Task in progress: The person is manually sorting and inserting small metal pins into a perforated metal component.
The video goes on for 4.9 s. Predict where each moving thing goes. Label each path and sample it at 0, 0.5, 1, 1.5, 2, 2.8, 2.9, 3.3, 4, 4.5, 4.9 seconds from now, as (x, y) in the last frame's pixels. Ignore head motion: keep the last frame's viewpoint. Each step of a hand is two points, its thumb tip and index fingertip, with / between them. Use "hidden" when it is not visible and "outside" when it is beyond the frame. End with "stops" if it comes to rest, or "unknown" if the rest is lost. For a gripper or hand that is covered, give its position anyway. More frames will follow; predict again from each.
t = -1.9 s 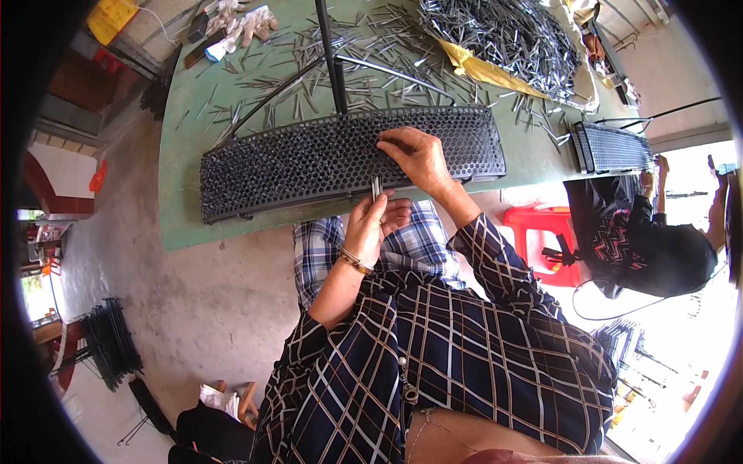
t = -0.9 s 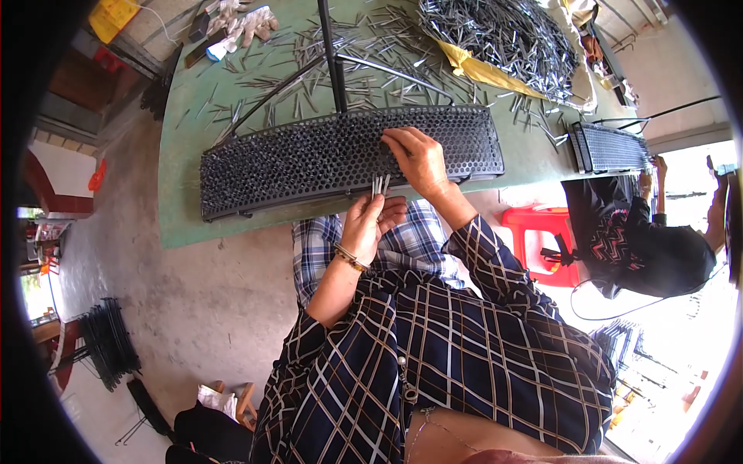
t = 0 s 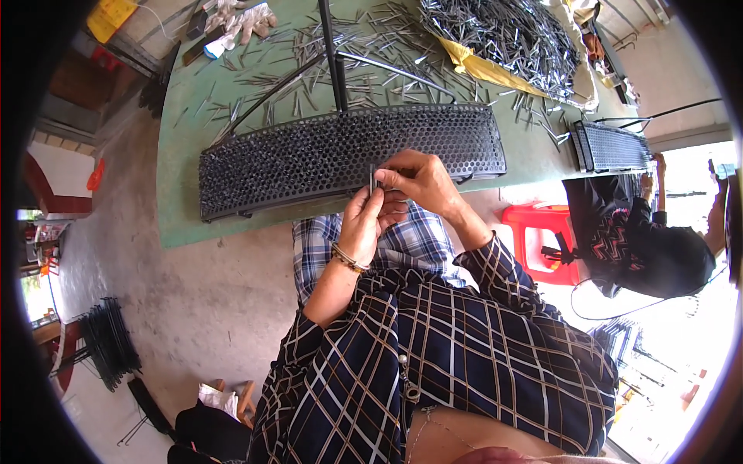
right hand: (382, 173)/(386, 170) (379, 165)/(380, 161) (364, 139)/(369, 131) (355, 148)/(355, 139) (358, 155)/(354, 146) (367, 177)/(370, 167) (372, 179)/(375, 174) (384, 173)/(385, 174) (376, 140)/(377, 131) (377, 142)/(379, 132) (377, 146)/(380, 138)

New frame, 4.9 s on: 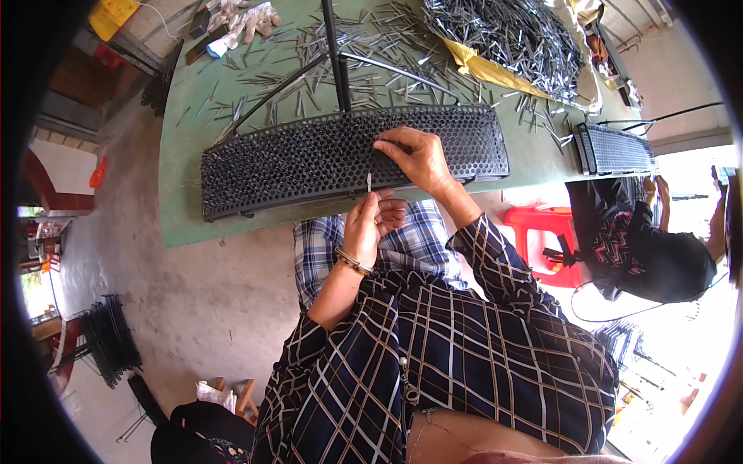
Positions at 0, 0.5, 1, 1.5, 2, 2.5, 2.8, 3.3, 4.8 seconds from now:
left hand: (371, 192)/(392, 193) (372, 192)/(392, 194) (373, 193)/(393, 195) (376, 191)/(395, 192) (398, 205)/(403, 197) (397, 207)/(402, 199) (396, 210)/(401, 202) (407, 188)/(413, 178) (459, 9)/(445, 8)
right hand: (379, 148)/(382, 140) (378, 150)/(378, 132) (380, 152)/(375, 141) (381, 155)/(376, 142) (407, 137)/(407, 130) (405, 136)/(406, 128) (396, 148)/(397, 139) (467, 126)/(470, 117) (509, 128)/(510, 126)

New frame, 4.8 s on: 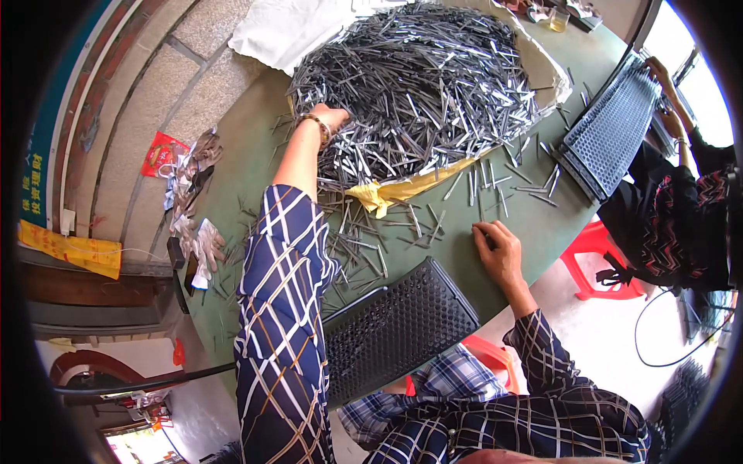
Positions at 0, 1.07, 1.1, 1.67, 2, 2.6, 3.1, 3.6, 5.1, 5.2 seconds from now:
left hand: (339, 115)/(330, 124) (357, 99)/(335, 108) (358, 98)/(336, 109) (376, 97)/(353, 99) (360, 102)/(338, 105) (372, 102)/(346, 108) (370, 96)/(348, 104) (378, 97)/(347, 106) (363, 106)/(344, 105) (359, 104)/(340, 104)

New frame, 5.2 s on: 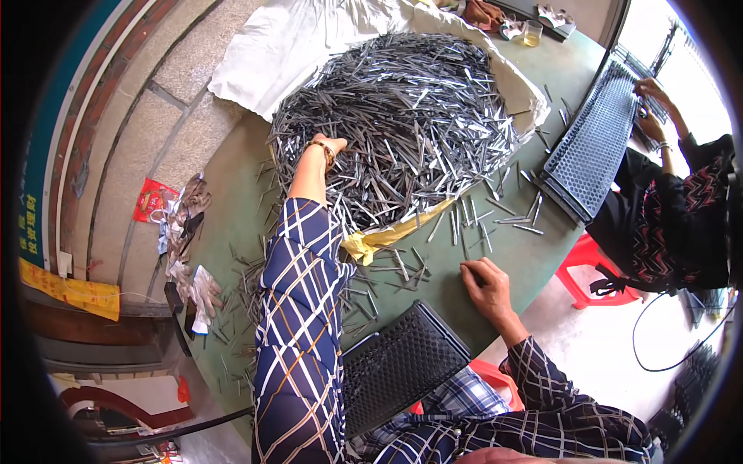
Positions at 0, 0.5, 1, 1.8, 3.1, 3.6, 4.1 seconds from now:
thick bundle of metal pins: hidden (308, 138) (331, 170) (337, 216) (312, 247) (357, 310) (377, 375)
left hand: (345, 146)/(326, 146) (305, 135)/(306, 136) (318, 150)/(322, 153) (349, 204)/(332, 195) (285, 237)/(294, 236) (339, 283)/(351, 275) (372, 361)/(384, 357)
right hand: (466, 270)/(466, 266) (468, 267)/(469, 263) (465, 259)/(467, 253) (377, 194)/(357, 199) (364, 220)/(350, 219) (322, 280)/(321, 271) (354, 334)/(341, 325)

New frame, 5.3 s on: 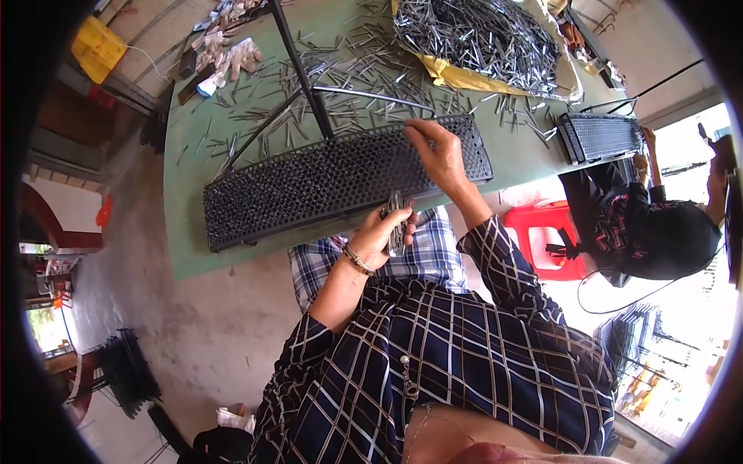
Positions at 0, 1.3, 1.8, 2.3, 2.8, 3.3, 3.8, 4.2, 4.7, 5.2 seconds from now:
right hand: (411, 133)/(411, 123) (418, 156)/(418, 155) (414, 146)/(415, 139) (397, 181)/(400, 179) (415, 151)/(414, 156) (408, 136)/(408, 135) (405, 142)/(404, 135) (400, 153)/(398, 146) (405, 155)/(406, 149) (409, 166)/(407, 167)

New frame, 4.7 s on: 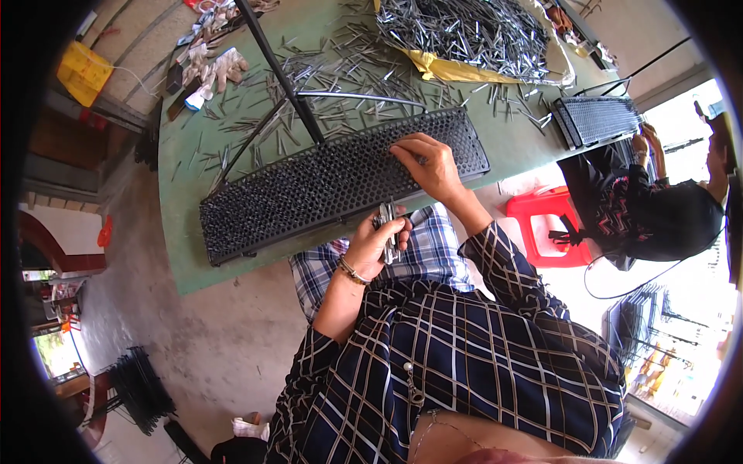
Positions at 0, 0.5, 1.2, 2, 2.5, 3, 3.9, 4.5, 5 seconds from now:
thick bundle of metal pins: (388, 231) (392, 219) (387, 233) (388, 231) (390, 225) (387, 228) (386, 231) (381, 229) (376, 240)
left hand: (399, 220)/(404, 212) (403, 209)/(406, 195) (397, 221)/(401, 214) (393, 218)/(401, 210) (397, 211)/(405, 205) (396, 209)/(401, 207) (393, 215)/(400, 213) (389, 214)/(395, 210) (383, 224)/(391, 217)
right hand: (397, 155)/(398, 149) (402, 168)/(400, 168) (384, 138)/(382, 129) (384, 160)/(382, 149) (392, 190)/(392, 195) (400, 149)/(396, 149) (393, 159)/(387, 149) (391, 168)/(390, 159) (379, 166)/(377, 158)

